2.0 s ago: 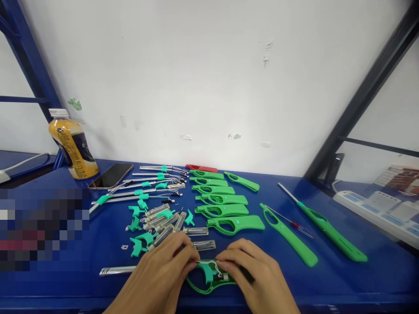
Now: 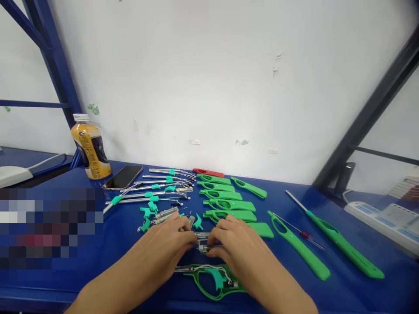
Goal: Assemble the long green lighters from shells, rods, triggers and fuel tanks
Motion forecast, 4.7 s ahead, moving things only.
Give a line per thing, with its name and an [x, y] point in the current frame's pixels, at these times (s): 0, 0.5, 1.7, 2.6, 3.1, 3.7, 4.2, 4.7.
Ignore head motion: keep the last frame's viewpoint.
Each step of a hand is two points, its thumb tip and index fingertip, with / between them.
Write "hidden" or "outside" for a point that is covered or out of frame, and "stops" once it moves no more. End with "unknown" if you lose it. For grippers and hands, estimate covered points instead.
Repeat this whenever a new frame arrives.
long green lighter body with metal rod: [215, 280] [215, 280] [215, 280] [215, 280] [215, 280] [225, 282] stops
clear fuel tank: [206, 249] [227, 243] [220, 233] [208, 247] [215, 256] [255, 268] [250, 266] [246, 263]
left hand: [184, 238]/[194, 249] [190, 240]/[195, 249] [198, 226]/[208, 233] [177, 239]/[179, 277] [183, 241]/[180, 277] [222, 261]/[230, 266] [222, 259]/[229, 271] [221, 259]/[230, 269]
right hand: [211, 250]/[210, 250] [234, 242]/[229, 245] [220, 240]/[213, 238] [206, 262]/[214, 268] [214, 271]/[220, 279] [249, 270]/[246, 279] [248, 268]/[245, 274] [242, 266]/[240, 268]

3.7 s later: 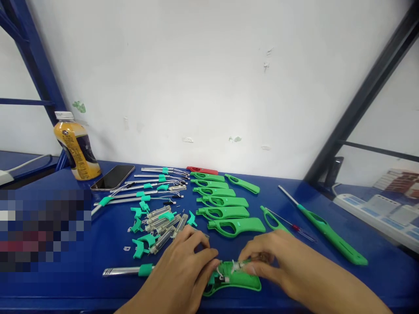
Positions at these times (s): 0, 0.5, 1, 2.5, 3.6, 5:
clear fuel tank: [246, 263] [241, 261] [237, 258] [237, 260] [237, 260] [238, 264]
left hand: [213, 258]/[222, 261] [214, 255]/[220, 267] [213, 256]/[222, 265] [215, 256]/[220, 269] [217, 258]/[223, 268] [206, 289]/[216, 268]
right hand: [240, 264]/[238, 273] [239, 263]/[237, 269] [233, 261]/[232, 263] [235, 265]/[231, 267] [236, 263]/[230, 261] [245, 262]/[233, 260]

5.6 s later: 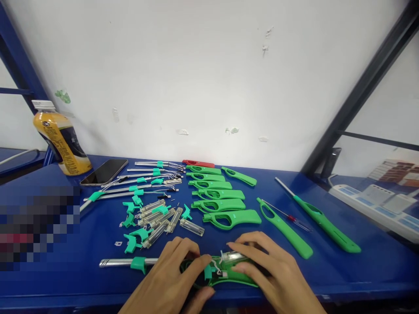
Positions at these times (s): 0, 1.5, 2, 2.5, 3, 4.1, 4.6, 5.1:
long green lighter body with metal rod: [211, 273] [211, 271] [210, 268] [207, 270] [203, 272] [202, 269] stops
green lighter shell half: hidden hidden [286, 228] [291, 227] hidden [221, 267] stops
right hand: [236, 257]/[224, 248] [242, 255]/[230, 258] [276, 232]/[270, 228] [297, 236]/[295, 228] unknown

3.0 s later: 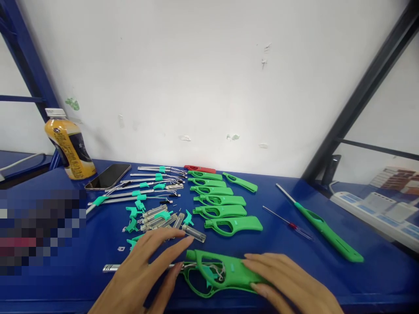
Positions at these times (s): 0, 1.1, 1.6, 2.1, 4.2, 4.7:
left hand: [176, 263]/[191, 242] [173, 268]/[191, 255] [172, 270]/[191, 259] [149, 284]/[162, 250] unknown

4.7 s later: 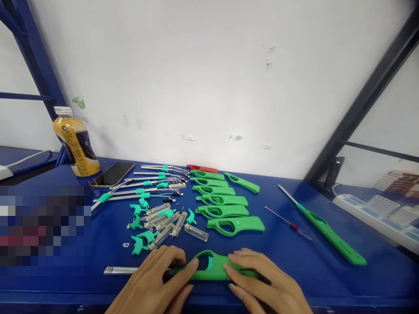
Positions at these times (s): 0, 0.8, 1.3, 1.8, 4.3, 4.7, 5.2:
long green lighter body with metal rod: [209, 269] [208, 266] [208, 266] [208, 266] [200, 268] stops
small screwdriver with red and clear handle: [294, 227] [291, 223] [290, 229] [299, 225] [316, 254] [296, 243] [290, 236]
right hand: [237, 282]/[226, 271] [289, 229]/[283, 218] [291, 230]/[285, 225] [302, 230]/[295, 220] [293, 245]/[305, 233] [283, 237]/[288, 221] [280, 232]/[283, 216]

